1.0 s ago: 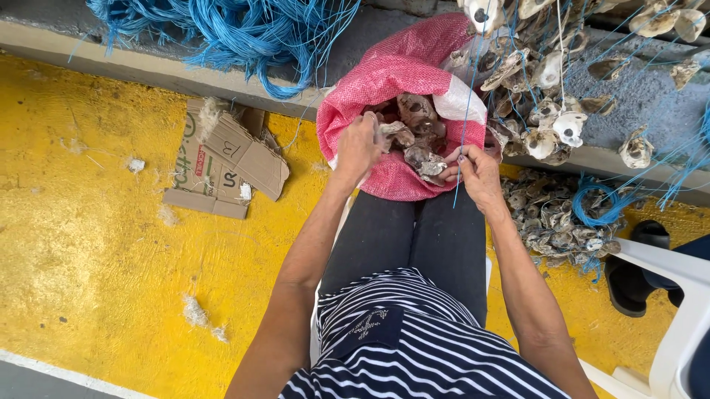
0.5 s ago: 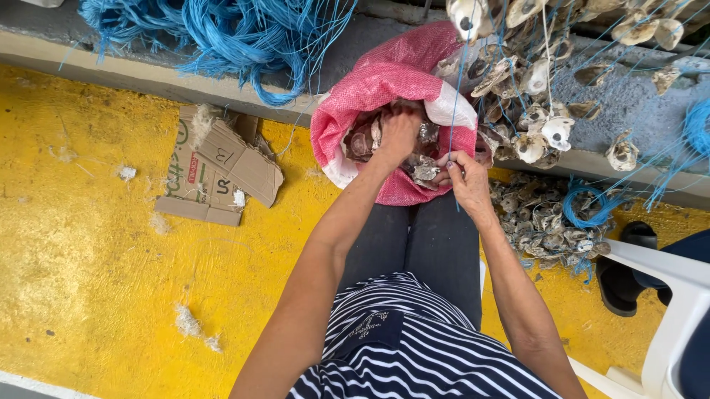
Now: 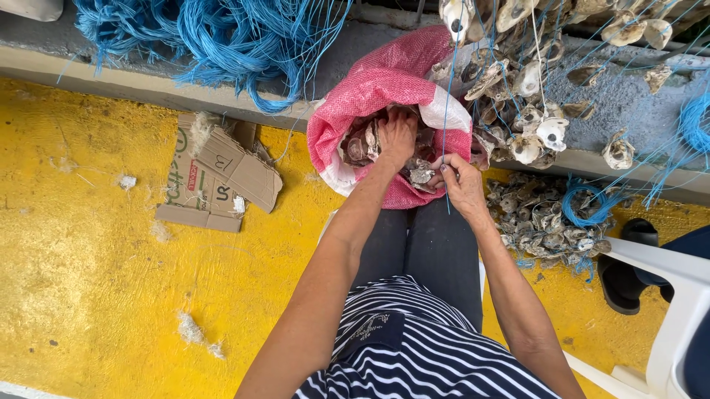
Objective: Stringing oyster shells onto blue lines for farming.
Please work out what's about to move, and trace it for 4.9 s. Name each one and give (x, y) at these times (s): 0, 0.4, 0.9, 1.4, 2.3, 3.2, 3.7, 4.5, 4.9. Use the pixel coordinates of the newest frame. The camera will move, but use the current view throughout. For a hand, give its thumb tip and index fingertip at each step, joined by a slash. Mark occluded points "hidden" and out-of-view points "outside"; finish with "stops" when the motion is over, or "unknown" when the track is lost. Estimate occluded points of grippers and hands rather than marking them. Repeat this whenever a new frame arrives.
blue stringing line: (445, 135) (440, 137) (449, 140) (429, 167) (426, 164) (399, 150) (414, 124) (427, 145) (409, 134)
white oyster shell: hidden (407, 137) (397, 145) (393, 137) (398, 146) (395, 187) (400, 163) (406, 165) (400, 161)
left hand: (408, 135)/(410, 121) (400, 136)/(397, 115) (390, 149)/(390, 137) (395, 144)/(388, 123) (401, 150)/(398, 135) (398, 183)/(403, 177) (405, 151)/(413, 145) (415, 156)/(418, 149) (413, 155)/(413, 147)
right hand: (444, 165)/(434, 165) (444, 165)/(435, 164) (441, 161)/(435, 156) (463, 170)/(459, 166) (455, 165)/(452, 161) (407, 188)/(400, 176) (427, 169)/(421, 163) (421, 166)/(410, 158) (426, 137)/(420, 119)

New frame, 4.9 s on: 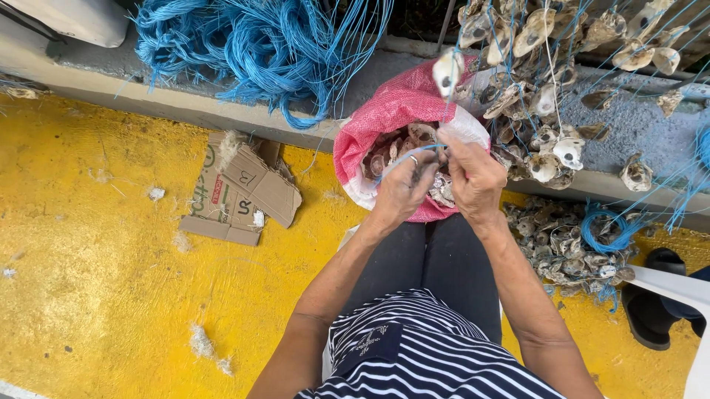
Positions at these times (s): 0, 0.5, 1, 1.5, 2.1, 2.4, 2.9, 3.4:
blue stringing line: (433, 146) (445, 143) (479, 142) (470, 161) (459, 158) (451, 147) (450, 137) (456, 131)
white oyster shell: (423, 172) (427, 167) (447, 165) (448, 152) (450, 153) (451, 154) (447, 160) (443, 155)
left hand: (435, 166)/(435, 159) (433, 160)/(431, 151) (458, 162)/(458, 148) (459, 151)/(466, 142) (453, 143)/(467, 127) (450, 150)/(459, 142) (455, 148)/(458, 145) (457, 140)/(459, 142)
right hand: (449, 149)/(444, 132) (445, 148)/(449, 133) (469, 160)/(473, 154) (474, 186)/(474, 182) (455, 200)/(445, 183) (447, 199)/(438, 192) (445, 200)/(437, 197) (446, 200)/(440, 198)

